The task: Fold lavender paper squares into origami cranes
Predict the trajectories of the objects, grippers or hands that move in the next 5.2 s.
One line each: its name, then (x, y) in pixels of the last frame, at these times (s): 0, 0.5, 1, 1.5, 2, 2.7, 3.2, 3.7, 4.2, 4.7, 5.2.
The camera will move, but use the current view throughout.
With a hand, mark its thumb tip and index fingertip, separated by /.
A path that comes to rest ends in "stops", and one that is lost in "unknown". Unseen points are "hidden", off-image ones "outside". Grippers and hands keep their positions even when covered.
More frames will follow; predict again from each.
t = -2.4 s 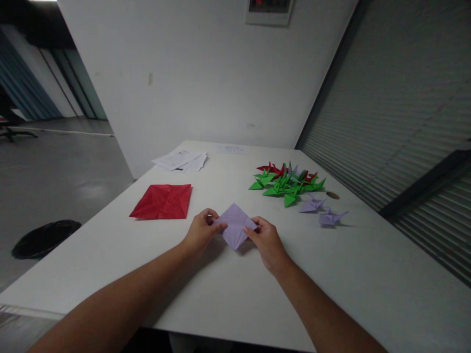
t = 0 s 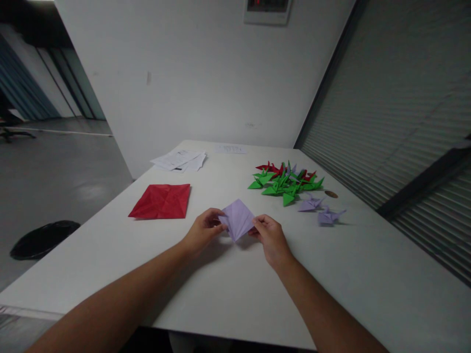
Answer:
folded lavender paper square: (237, 221) (236, 220) (235, 219) (235, 219) (234, 220) (234, 219) (234, 220) (234, 224) (235, 233) (235, 237) (234, 237)
left hand: (229, 226)/(224, 217) (227, 225)/(221, 218) (227, 225)/(221, 210) (227, 225)/(223, 219) (225, 224)/(223, 219) (225, 224)/(222, 217) (228, 225)/(223, 218) (228, 230)/(224, 221) (222, 240)/(230, 230) (223, 243)/(232, 237) (220, 240)/(228, 225)
right hand: (251, 219)/(254, 224) (249, 220)/(251, 224) (248, 221)/(250, 225) (247, 223)/(250, 223) (247, 224)/(250, 217) (247, 224)/(250, 217) (243, 230)/(245, 212) (246, 232)/(244, 213) (250, 237)/(241, 225) (245, 248)/(238, 232) (240, 251)/(239, 228)

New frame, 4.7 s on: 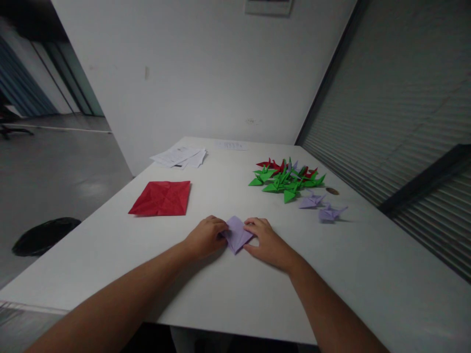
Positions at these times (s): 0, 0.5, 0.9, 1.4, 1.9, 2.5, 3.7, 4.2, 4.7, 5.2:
folded lavender paper square: (236, 234) (235, 235) (235, 238) (236, 242) stops
left hand: (224, 240)/(233, 234) (221, 237)/(229, 222) (220, 238)/(229, 224) (223, 236)/(230, 229) (224, 235)/(231, 227) (224, 235)/(230, 224) (224, 236)/(228, 226) (224, 240)/(231, 235) (225, 265)/(233, 249) (223, 255)/(232, 242)
right hand: (246, 246)/(239, 229) (242, 248)/(240, 225) (246, 241)/(239, 229) (246, 236)/(239, 235) (243, 235)/(241, 236) (245, 236)/(240, 232) (246, 236)/(241, 230) (253, 240)/(243, 235) (256, 244)/(246, 241) (251, 243)/(244, 237)

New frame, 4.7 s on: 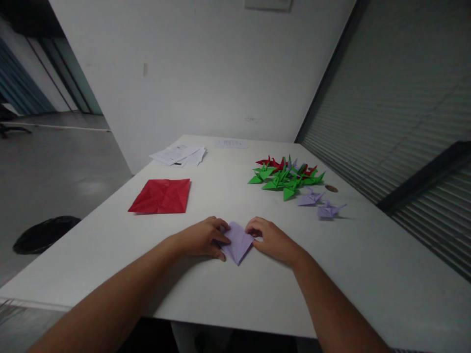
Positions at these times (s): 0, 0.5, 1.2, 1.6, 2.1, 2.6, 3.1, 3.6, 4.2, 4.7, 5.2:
left hand: (225, 261)/(233, 245) (222, 251)/(232, 238) (223, 249)/(229, 225) (221, 233)/(229, 222) (224, 231)/(230, 221) (225, 231)/(231, 220) (223, 234)/(233, 223) (224, 231)/(232, 219) (224, 231)/(230, 226) stops
right hand: (255, 240)/(245, 237) (251, 240)/(244, 233) (249, 240)/(236, 225) (246, 233)/(239, 225) (243, 232)/(237, 225) (241, 232)/(239, 227) (245, 231)/(237, 225) (245, 231)/(239, 226) (244, 231)/(245, 224) (252, 232)/(245, 226) (248, 228)/(247, 224)

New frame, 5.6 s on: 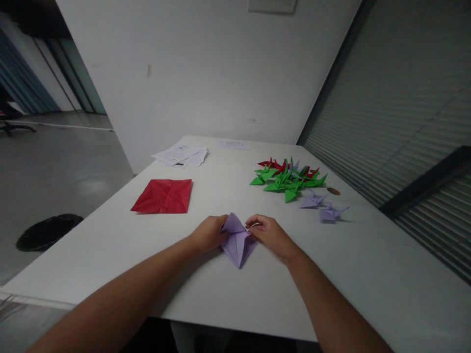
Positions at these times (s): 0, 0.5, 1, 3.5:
left hand: (224, 234)/(232, 230) (225, 235)/(232, 232) (227, 237)/(234, 231) (216, 248)/(236, 247)
right hand: (248, 230)/(246, 226) (245, 239)/(244, 231) (246, 248)/(243, 236) (254, 250)/(247, 241)

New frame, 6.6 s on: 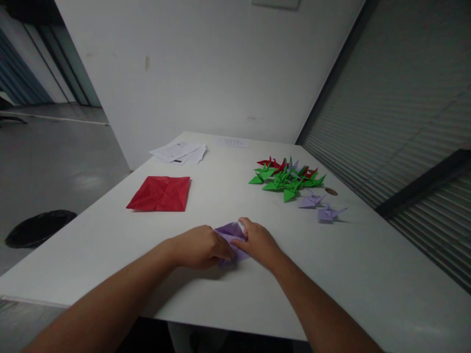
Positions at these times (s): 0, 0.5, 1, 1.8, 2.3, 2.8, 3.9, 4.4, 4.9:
right hand: (233, 241)/(237, 222) (234, 241)/(239, 222) (238, 236)/(246, 227) (246, 221)/(254, 235) (247, 220)/(256, 234) (242, 234)/(247, 239) (243, 236)/(247, 233) (245, 233)/(249, 234) (239, 243)/(227, 239)

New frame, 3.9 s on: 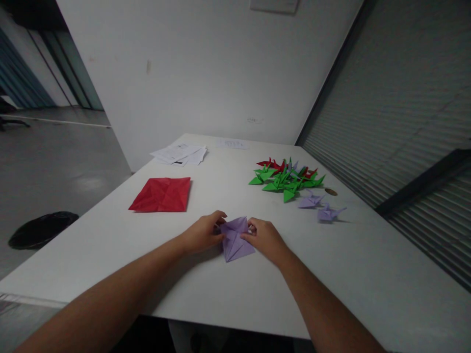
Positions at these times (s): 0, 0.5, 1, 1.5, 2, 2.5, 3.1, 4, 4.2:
left hand: (224, 237)/(227, 220) (222, 233)/(227, 226) (219, 229)/(221, 225) (215, 232)/(221, 228) (221, 232)/(224, 230) (221, 233)/(230, 230) (217, 232)/(226, 223) stops
right hand: (243, 235)/(247, 232) (245, 232)/(249, 233) (239, 242)/(227, 238) (239, 244)/(224, 238) (239, 244)/(226, 241) (241, 241)/(230, 240) (239, 244)/(225, 240) stops

